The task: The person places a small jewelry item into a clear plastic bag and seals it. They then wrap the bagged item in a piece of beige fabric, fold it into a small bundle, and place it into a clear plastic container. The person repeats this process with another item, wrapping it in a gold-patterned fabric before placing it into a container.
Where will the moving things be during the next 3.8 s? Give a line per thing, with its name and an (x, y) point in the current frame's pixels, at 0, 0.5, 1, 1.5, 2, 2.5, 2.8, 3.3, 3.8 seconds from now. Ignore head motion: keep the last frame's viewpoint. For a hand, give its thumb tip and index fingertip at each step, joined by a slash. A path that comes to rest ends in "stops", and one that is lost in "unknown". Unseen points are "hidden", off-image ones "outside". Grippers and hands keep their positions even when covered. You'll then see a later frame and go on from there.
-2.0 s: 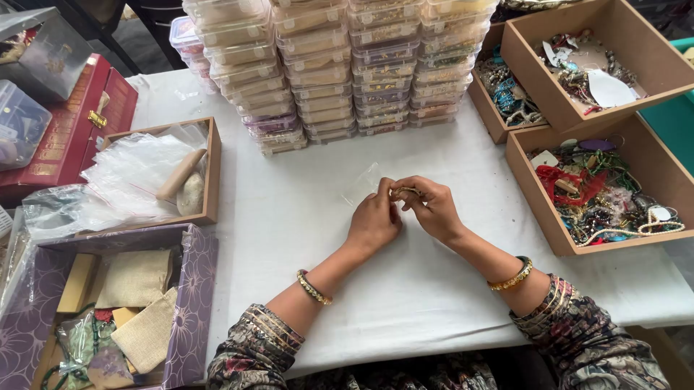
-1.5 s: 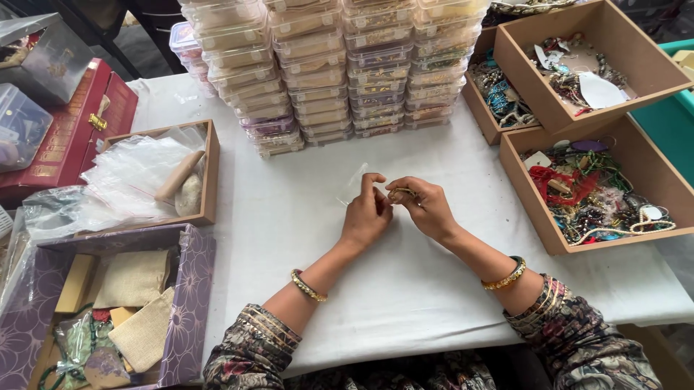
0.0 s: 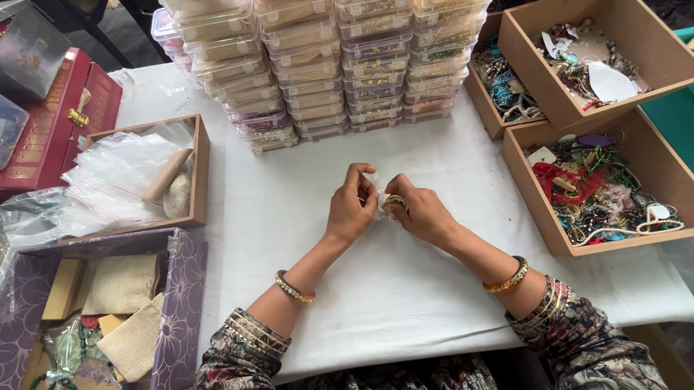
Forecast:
small gold jewelry piece: (396, 203) (395, 204) (388, 205) (379, 206) (395, 213) (375, 201) (377, 198) (379, 212) (381, 199)
small clear zip bag: (380, 202) (383, 209) (375, 180) (379, 200) (392, 197) (379, 178) (379, 176) (390, 187) (383, 176)
left hand: (376, 193)/(371, 171) (382, 201)/(381, 177) (381, 199)/(381, 175) (367, 190)/(372, 169) (375, 189)/(373, 156) (363, 176)/(347, 166) (370, 179)/(368, 175) (372, 199)/(386, 194) (374, 193)/(376, 172)
right hand: (390, 207)/(391, 192) (393, 208)/(393, 195) (388, 206)/(397, 191) (393, 198)/(391, 183) (415, 175)/(416, 174) (406, 178)/(417, 158) (399, 184)/(398, 171) (415, 168)/(419, 152) (401, 187)/(408, 158)

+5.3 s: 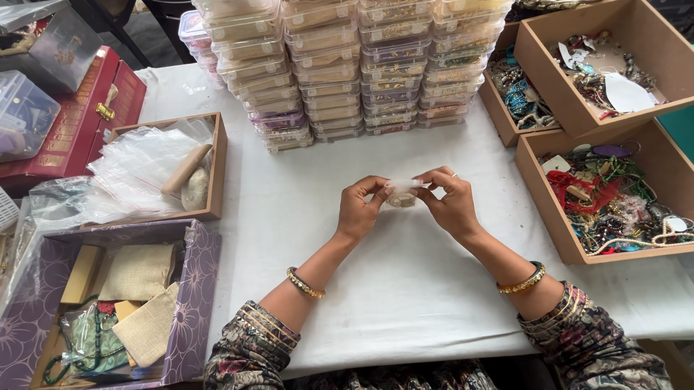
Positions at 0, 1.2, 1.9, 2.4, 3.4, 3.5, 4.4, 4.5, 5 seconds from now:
small gold jewelry piece: (401, 199) (398, 202) (396, 196) (402, 188) (418, 192) (415, 191) (412, 197) (409, 198) (407, 200)
small clear zip bag: (402, 192) (398, 187) (397, 195) (405, 185) (420, 188) (417, 187) (415, 194) stops
left hand: (392, 187)/(395, 186) (389, 187)/(390, 176) (385, 183)/(383, 187) (383, 189)/(384, 168) outside outside outside outside outside
right hand: (414, 189)/(416, 182) (407, 201)/(404, 180) (401, 203)/(399, 181) (412, 193)/(409, 179) (421, 194)/(423, 182) (421, 194)/(424, 183) (419, 197)/(416, 187) (419, 197)/(416, 187) (416, 202)/(413, 192)

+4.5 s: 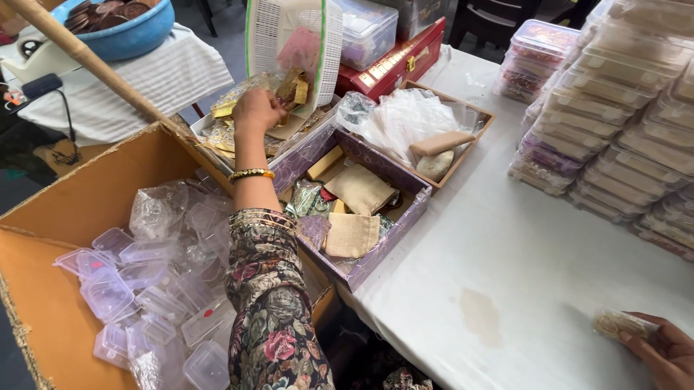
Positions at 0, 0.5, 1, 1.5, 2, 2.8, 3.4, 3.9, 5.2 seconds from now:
beige fabric drawstring pouch: (285, 129) (285, 129) (285, 129) (285, 129) (285, 129) (285, 129) (285, 129) (285, 129) (271, 122)
purple organza pouch with gold trim: (291, 89) (262, 87) (271, 106) (266, 113) (250, 77) (285, 69) stops
gold-patterned fabric pouch: hidden (286, 84) (250, 132) (274, 144) (274, 144) (274, 144) (223, 54) (257, 90) (257, 90)
left hand: (284, 112)/(279, 115) (207, 63)/(206, 57) (239, 124)/(244, 119) (276, 152)/(251, 97) (247, 70)/(241, 72) (264, 78)/(262, 68) (232, 74)/(222, 76) (234, 120)/(236, 119) (248, 89)/(249, 77)
right hand: (628, 333)/(630, 320) (622, 335)/(623, 322) (624, 333)/(624, 318) (626, 329)/(627, 317) (628, 339)/(629, 323) (622, 342)/(626, 327) (620, 343)/(627, 330) (620, 340)/(626, 328) (614, 342)/(618, 324)

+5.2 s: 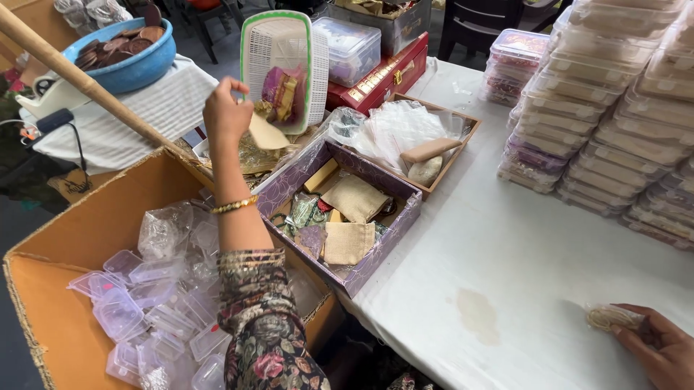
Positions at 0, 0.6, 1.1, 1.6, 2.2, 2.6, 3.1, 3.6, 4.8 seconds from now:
small gold jewelry piece: (604, 317) (681, 300) (654, 292) hidden hidden hidden hidden hidden hidden
small clear zip bag: (613, 317) (691, 302) (665, 295) (631, 307) (639, 313) hidden hidden hidden hidden
beige fabric drawstring pouch: (266, 132) (580, 256) (564, 253) (571, 254) (581, 266) (615, 293) (628, 311) (623, 305) (590, 310)
left hand: (245, 106)/(246, 94) (582, 203)/(601, 209) (598, 316)/(602, 293) (600, 287)/(601, 285) (634, 297)/(627, 295) (637, 295)/(630, 300) (644, 337)/(684, 308) (643, 294)/(633, 290) (628, 303)/(620, 299)
right hand: (617, 328)/(620, 311) (686, 311)/outside (669, 303)/(679, 293) (631, 313)/(633, 306) (650, 315)/(653, 308) (635, 312)/(643, 311) (643, 315)/(662, 310) (626, 319)/(642, 311) (601, 328)/(610, 314)

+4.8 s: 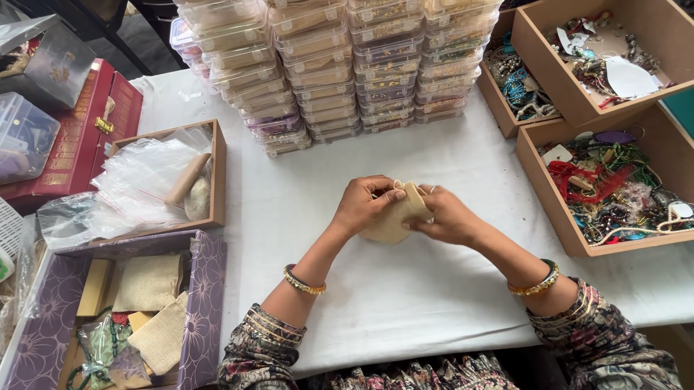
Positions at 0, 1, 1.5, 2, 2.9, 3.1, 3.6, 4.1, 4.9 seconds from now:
beige fabric drawstring pouch: (395, 214) (405, 198) (400, 185) (402, 185) (403, 192) (411, 190) (402, 185) (404, 191) (409, 187)
left hand: (405, 195)/(402, 193) (411, 201)/(406, 190) (387, 170)/(379, 168) (396, 180)/(391, 155) (396, 183)/(384, 153) (403, 200)/(402, 169) (395, 183)/(393, 172) (401, 188)/(398, 177) (397, 186)/(382, 159)
right hand: (406, 223)/(404, 209) (408, 214)/(409, 201) (413, 193)/(432, 150) (415, 200)/(413, 172) (416, 205)/(414, 171) (416, 200)/(412, 172) (438, 174)/(430, 168) (424, 181)/(406, 169) (412, 193)/(406, 181)

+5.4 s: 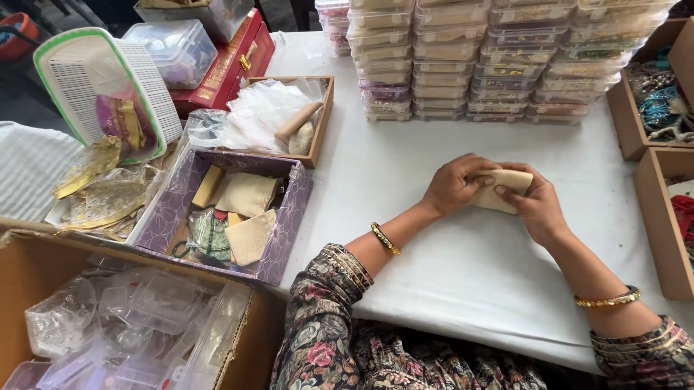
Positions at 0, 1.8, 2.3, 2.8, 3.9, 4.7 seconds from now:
beige fabric drawstring pouch: (500, 190) hidden hidden (497, 194) (575, 145) (520, 192)
clear hinged plastic container: hidden hidden (105, 273) outside (525, 187) (499, 182)
left hand: (492, 182)/(494, 162) (143, 283)/(133, 266) (125, 287)/(122, 275) outside (526, 189)/(544, 168) (489, 199)/(509, 148)

